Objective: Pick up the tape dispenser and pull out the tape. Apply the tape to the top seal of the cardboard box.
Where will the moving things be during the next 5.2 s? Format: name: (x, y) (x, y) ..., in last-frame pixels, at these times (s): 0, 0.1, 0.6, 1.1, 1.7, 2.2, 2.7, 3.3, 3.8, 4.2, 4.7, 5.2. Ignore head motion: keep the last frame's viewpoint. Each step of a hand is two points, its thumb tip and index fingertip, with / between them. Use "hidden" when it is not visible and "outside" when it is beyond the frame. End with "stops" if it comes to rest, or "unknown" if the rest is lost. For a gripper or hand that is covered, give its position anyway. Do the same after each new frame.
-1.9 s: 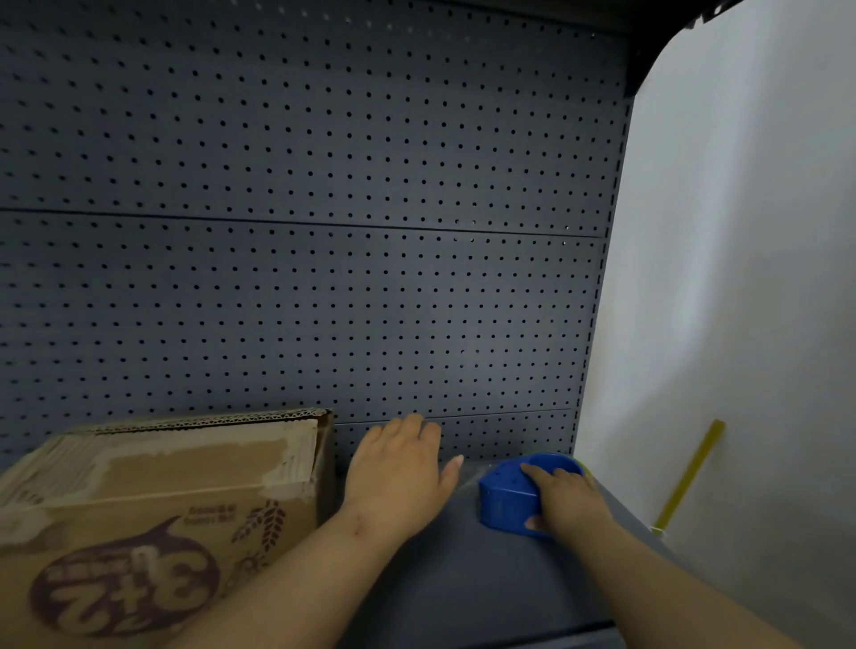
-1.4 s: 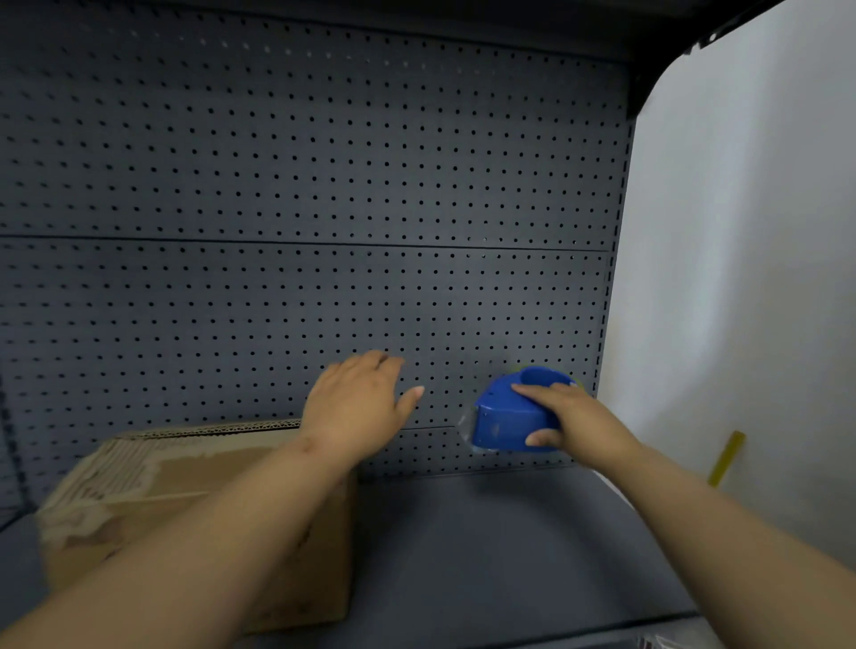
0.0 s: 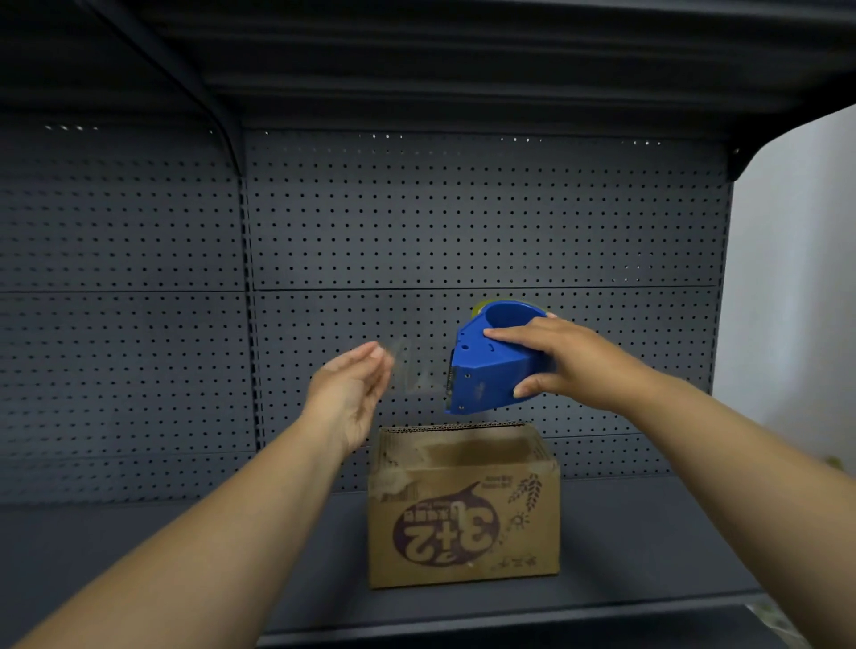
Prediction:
blue tape dispenser with yellowish tape roll: (496, 355) (497, 362) (523, 387) (527, 376) (483, 384) (477, 399) (477, 402) (480, 403) (473, 401) (472, 404) (485, 407) (489, 406)
left hand: (381, 356)/(381, 347) (371, 359)/(365, 345) (381, 373)/(378, 372) (389, 379)/(387, 384) (371, 415)/(367, 422) (370, 451)/(378, 451) (374, 436)/(367, 452) (398, 421)/(389, 397) (414, 439)/(408, 421) stops
right hand: (509, 386)/(482, 324) (508, 392)/(480, 329) (523, 400)/(501, 345) (511, 376)/(508, 351) (454, 373)/(461, 372) (447, 389)/(456, 388) (442, 391)/(450, 393) (442, 386)/(451, 391) (477, 405)/(441, 379) (486, 409)/(445, 371) (505, 403)/(462, 375) (515, 416)/(467, 374)

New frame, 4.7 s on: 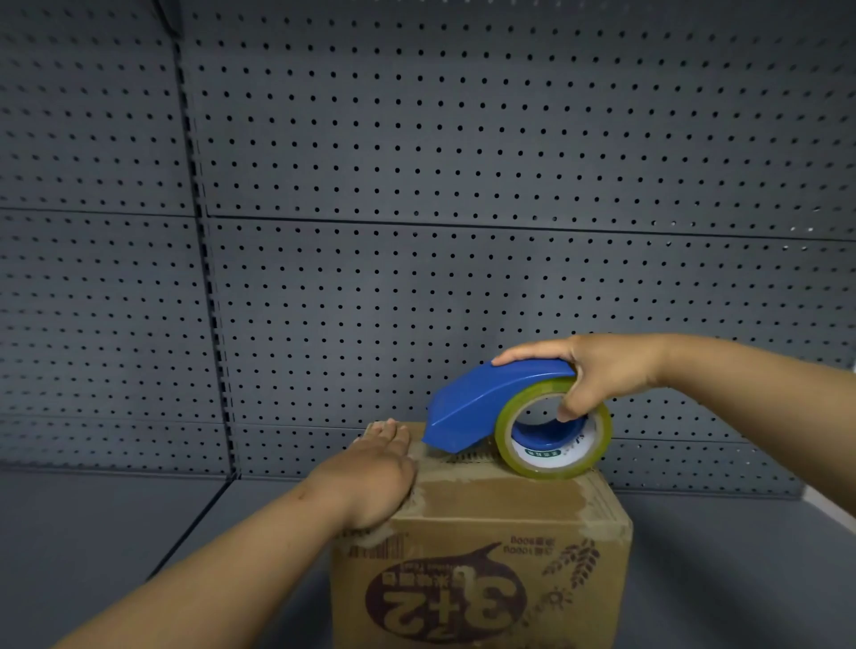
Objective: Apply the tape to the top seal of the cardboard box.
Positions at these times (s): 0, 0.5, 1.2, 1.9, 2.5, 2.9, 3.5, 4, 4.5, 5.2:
blue tape dispenser with yellowish tape roll: (519, 415) (526, 417) (529, 414) (566, 413) (588, 414) (591, 419) (603, 424) (672, 432) (665, 428) (679, 445)
left hand: (412, 450)/(405, 416) (414, 450)/(408, 417) (413, 449)/(408, 417) (414, 450)/(409, 419) (419, 450)/(413, 417) (420, 451)/(412, 416) (418, 453)/(410, 420) (430, 448)/(427, 408) (538, 432)/(516, 418) (536, 448)/(526, 422)
right hand: (552, 411)/(487, 363) (568, 437)/(496, 362) (553, 415)/(511, 354) (610, 433)/(550, 358) (609, 413)/(566, 364) (636, 418)/(569, 367) (647, 421)/(588, 370) (703, 428)/(644, 377) (691, 423)/(633, 377) (707, 454)/(659, 385)

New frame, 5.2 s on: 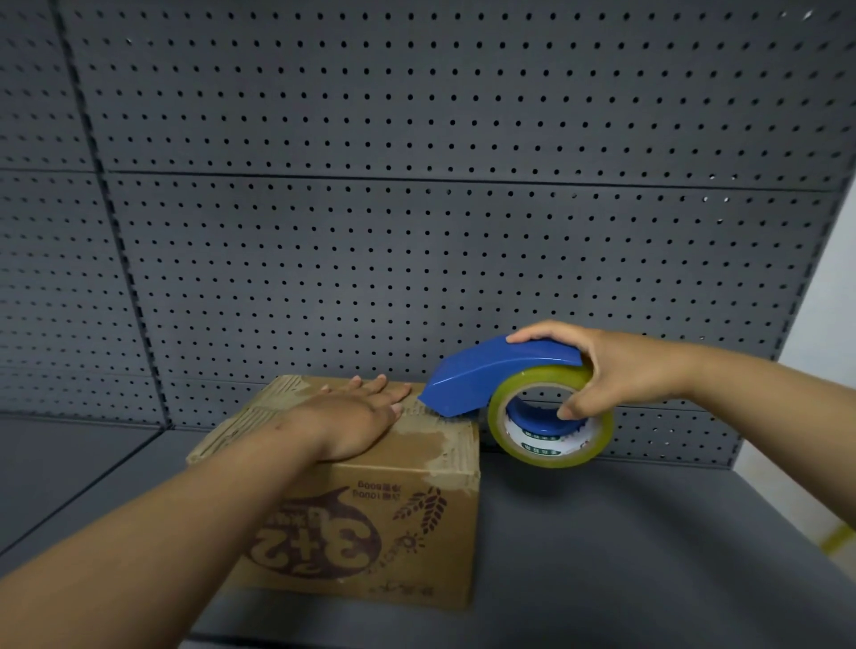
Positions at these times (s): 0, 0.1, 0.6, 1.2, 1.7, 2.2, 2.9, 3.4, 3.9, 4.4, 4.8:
blue tape dispenser with yellowish tape roll: (520, 399) (523, 402) (588, 405) (620, 415) (602, 433) (596, 411) (595, 402) (587, 408) (648, 452) (560, 335) (538, 299)
left hand: (402, 402)/(411, 378) (402, 402)/(410, 379) (402, 403)/(410, 379) (402, 402)/(412, 380) (406, 404)/(414, 379) (405, 403)/(416, 380) (403, 403)/(415, 380) (403, 404)/(416, 380) (402, 402)/(417, 378) (495, 440)/(484, 447) (502, 447)/(485, 444)
right hand: (551, 409)/(505, 338) (556, 416)/(508, 341) (620, 424)/(578, 348) (655, 439)/(610, 358) (637, 441)/(575, 383) (621, 404)/(552, 373) (619, 400)/(535, 367) (604, 396)/(528, 375) (659, 456)/(586, 425) (578, 347)/(556, 284) (551, 319)/(554, 240)

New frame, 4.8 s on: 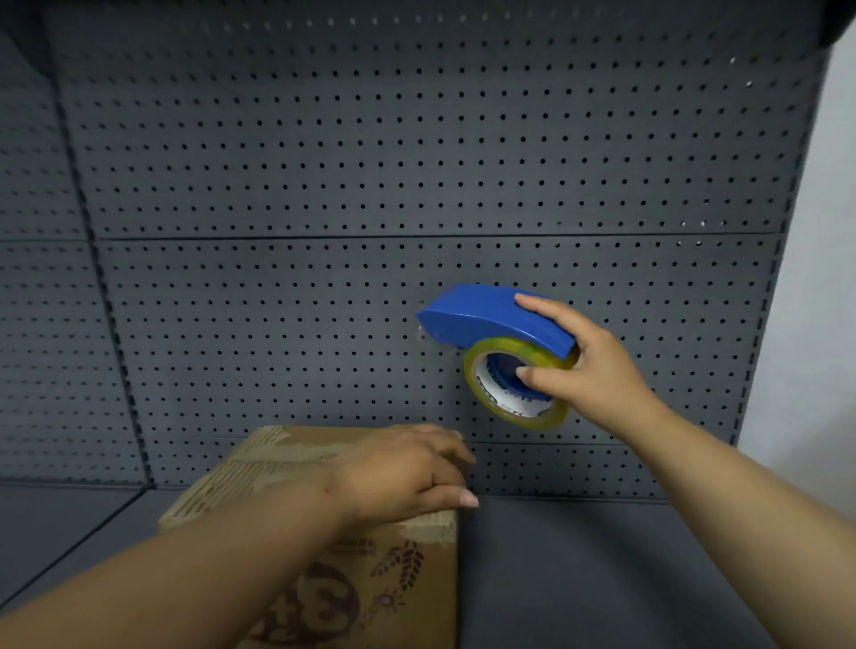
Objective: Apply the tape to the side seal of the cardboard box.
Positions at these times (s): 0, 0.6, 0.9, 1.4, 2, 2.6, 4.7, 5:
blue tape dispenser with yellowish tape roll: (502, 349) (374, 298) (281, 301) (133, 328) outside outside hidden outside
left hand: (476, 497)/(464, 493) (281, 223)/(334, 262) (255, 218)/(268, 252) (242, 249)/(242, 259) (159, 251)/(115, 286) (25, 314)/outside (231, 376)/(234, 390) (267, 388)/(271, 401)
right hand: (516, 367)/(511, 295) (381, 349)/(384, 252) (268, 377)/(277, 264) (148, 341)/(144, 271) outside outside unknown

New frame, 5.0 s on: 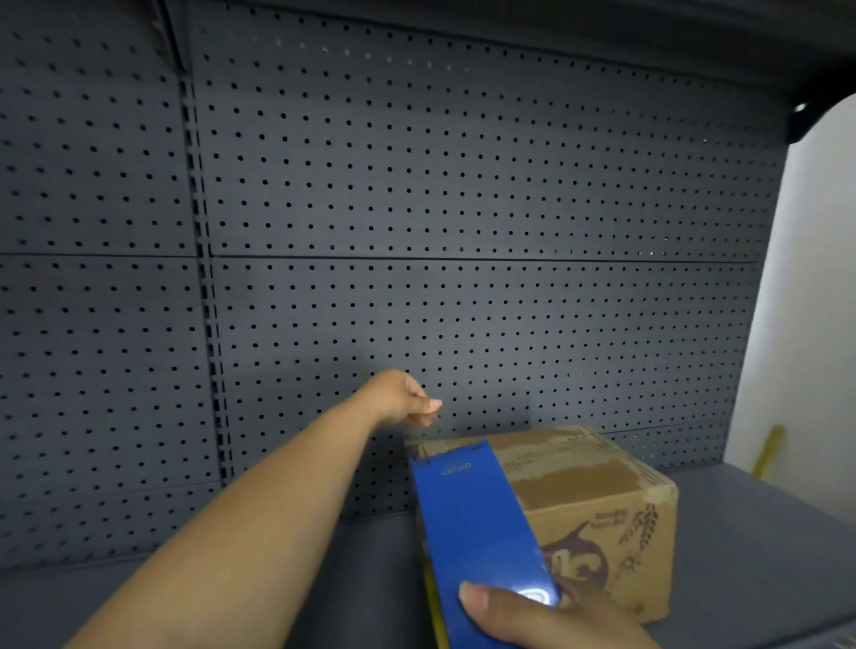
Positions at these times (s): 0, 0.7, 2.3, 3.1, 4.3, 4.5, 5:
blue tape dispenser with yellowish tape roll: (481, 551) (493, 556) (490, 575) (487, 594) (494, 611) (485, 603) outside
left hand: (444, 403)/(434, 418) (447, 429)/(427, 441) (437, 438)/(427, 434) (434, 429)/(430, 472) (460, 428)/(457, 456) (470, 453)/(441, 463) (472, 449)/(459, 453)
right hand: (495, 427)/(523, 415) (464, 565)/(448, 541) (452, 579)/(451, 578) (453, 621)/(443, 605) outside/(450, 625) (442, 646)/(445, 603) outside

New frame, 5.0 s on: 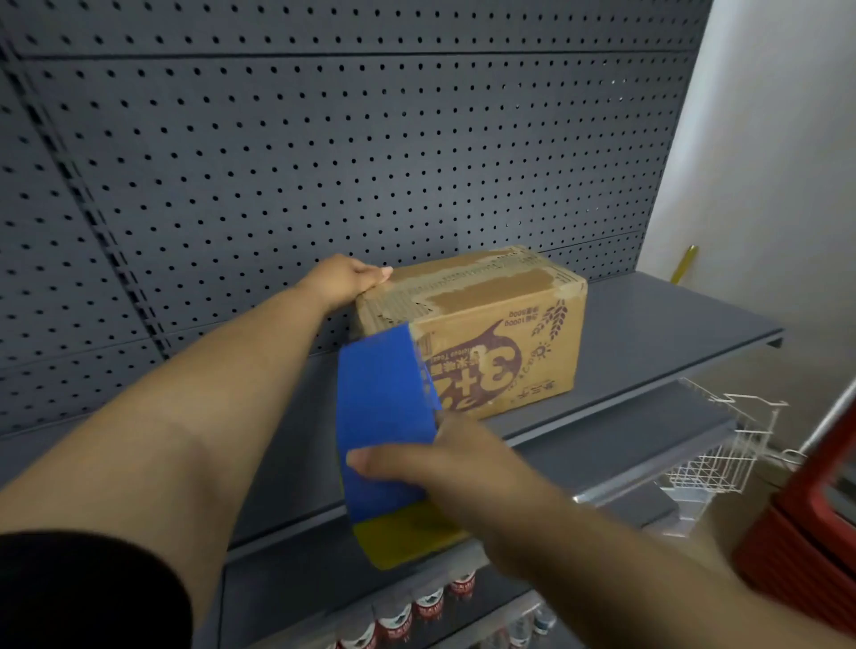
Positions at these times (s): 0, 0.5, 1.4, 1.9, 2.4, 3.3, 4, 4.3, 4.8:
blue tape dispenser with yellowish tape roll: (395, 442) (412, 451) (419, 468) (447, 496) (449, 474) (434, 462) (493, 428) (546, 288) (537, 128)
left hand: (394, 268)/(386, 278) (389, 260)/(358, 279) (371, 274)/(368, 281) (376, 283)/(370, 282) (381, 294)/(381, 272) (365, 302)/(372, 267) (369, 272)/(377, 274) (425, 322)/(418, 291) (422, 315)/(428, 274)
right hand: (344, 455)/(357, 435) (372, 482)/(381, 448) (378, 511)/(388, 478) (406, 494)/(406, 501) (400, 422)/(398, 442) (364, 393)/(375, 429) (450, 363)/(435, 392) (540, 229)/(506, 267) (524, 113)/(511, 144)

